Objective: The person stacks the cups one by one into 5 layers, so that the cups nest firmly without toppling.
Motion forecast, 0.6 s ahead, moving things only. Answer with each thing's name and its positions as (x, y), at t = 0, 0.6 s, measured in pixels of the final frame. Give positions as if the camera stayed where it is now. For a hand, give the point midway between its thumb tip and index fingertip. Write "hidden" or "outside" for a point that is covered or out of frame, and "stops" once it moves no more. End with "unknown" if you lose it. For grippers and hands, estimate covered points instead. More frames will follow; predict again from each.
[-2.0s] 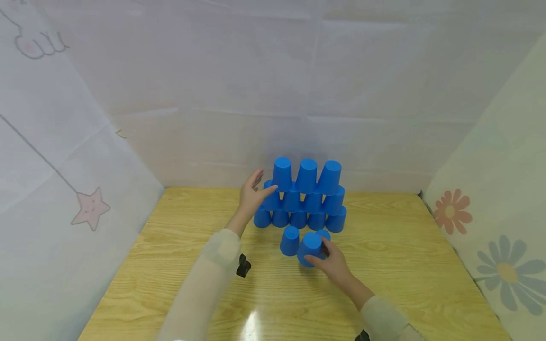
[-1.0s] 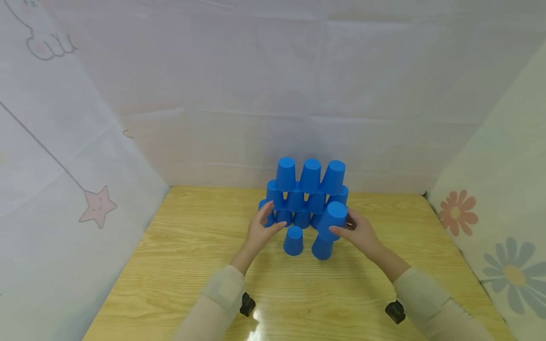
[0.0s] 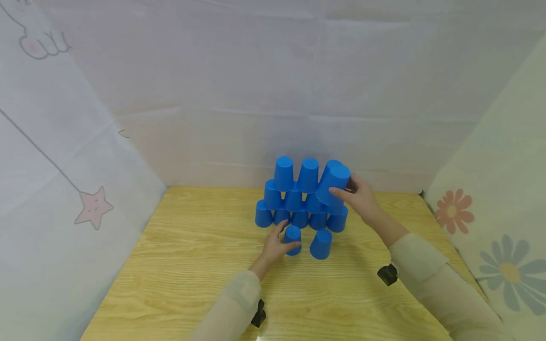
blue plastic cup: (333, 185) (331, 163)
right hand: (327, 180) (323, 157)

